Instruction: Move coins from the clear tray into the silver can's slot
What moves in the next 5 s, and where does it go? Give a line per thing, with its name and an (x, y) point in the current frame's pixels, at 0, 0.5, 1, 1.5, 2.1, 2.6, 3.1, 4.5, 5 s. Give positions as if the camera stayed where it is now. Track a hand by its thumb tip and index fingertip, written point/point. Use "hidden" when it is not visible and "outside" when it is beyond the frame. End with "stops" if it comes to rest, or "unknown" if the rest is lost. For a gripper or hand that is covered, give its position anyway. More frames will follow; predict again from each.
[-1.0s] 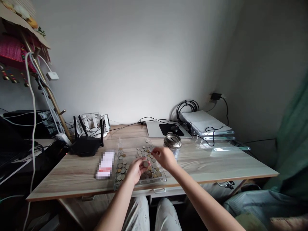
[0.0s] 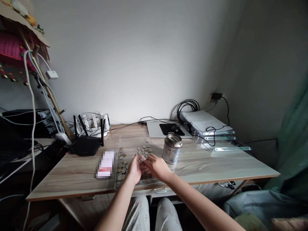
handful of mixed coins: hidden hidden hidden hidden hidden hidden (128, 158) (142, 161) (144, 164)
left hand: (138, 155)/(143, 157) (143, 158)/(146, 157) (136, 164)/(134, 159) (129, 172)/(131, 168) (126, 180)/(130, 182) (126, 178)/(128, 179) (129, 154)/(129, 152) (142, 159)/(143, 155) (147, 157)/(146, 156)
right hand: (146, 166)/(147, 166) (175, 136)/(173, 136) (147, 168)/(145, 161) (135, 181)/(132, 177) (143, 180)/(138, 181) (157, 175)/(153, 179) (159, 174)/(157, 173) (145, 147)/(145, 150) (176, 137)/(175, 137)

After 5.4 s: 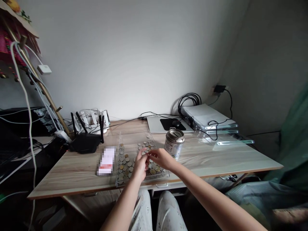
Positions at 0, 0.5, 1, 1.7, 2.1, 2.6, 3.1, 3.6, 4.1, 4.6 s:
left hand: (148, 154)/(146, 149) (149, 159)/(150, 153) (149, 158)/(150, 152) (149, 162)/(151, 153) (146, 153)/(148, 151) (145, 152)/(148, 151) (142, 151)/(147, 150) (140, 150)/(148, 149) (147, 151)/(148, 150) (140, 155)/(136, 153)
right hand: (151, 154)/(150, 156) (174, 130)/(174, 133) (158, 148)/(155, 145) (176, 130)/(174, 130) (158, 145)/(157, 145) (163, 137)/(160, 138) (172, 132)/(170, 131) (157, 144)/(156, 145) (167, 133)/(164, 132) (143, 164)/(144, 157)

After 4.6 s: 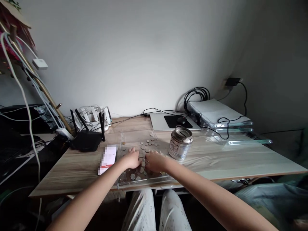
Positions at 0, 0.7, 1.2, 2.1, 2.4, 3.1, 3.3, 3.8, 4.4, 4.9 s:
handful of mixed coins: hidden hidden hidden hidden hidden (133, 163) (136, 159) (133, 165) (137, 167) (136, 165)
silver coin: hidden hidden hidden hidden hidden hidden hidden hidden (142, 155) (180, 130)
left hand: (142, 155)/(138, 153) (143, 177)/(146, 177) (137, 178)/(141, 176) (134, 181)/(137, 178) (135, 180)/(138, 180) (139, 158)/(136, 158) (138, 151)/(135, 154) (136, 155)/(136, 157) (141, 158)/(142, 160) (137, 162)/(137, 157)
right hand: (146, 166)/(147, 157) (152, 178)/(145, 167) (162, 175)/(153, 165) (162, 178)/(156, 175) (161, 177)/(158, 178) (150, 159)/(151, 161) (134, 152)/(136, 152) (150, 178)/(147, 181) (142, 154)/(143, 155) (185, 131)/(184, 131)

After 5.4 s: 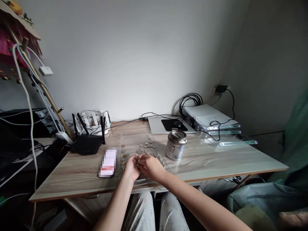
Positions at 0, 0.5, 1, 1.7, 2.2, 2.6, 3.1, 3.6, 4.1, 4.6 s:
left hand: (138, 155)/(141, 155) (138, 156)/(142, 154) (136, 155)/(142, 154) (143, 159)/(144, 154) (145, 159)/(145, 154) (141, 156)/(145, 155) (136, 153)/(142, 154) stops
right hand: (139, 169)/(139, 168) (177, 131)/(178, 132) (152, 155)/(149, 153) (180, 130)/(181, 133) (149, 154)/(149, 155) (173, 131)/(172, 130) (150, 155)/(148, 154) (171, 131)/(169, 127) (175, 130)/(173, 128) (145, 157)/(144, 160)

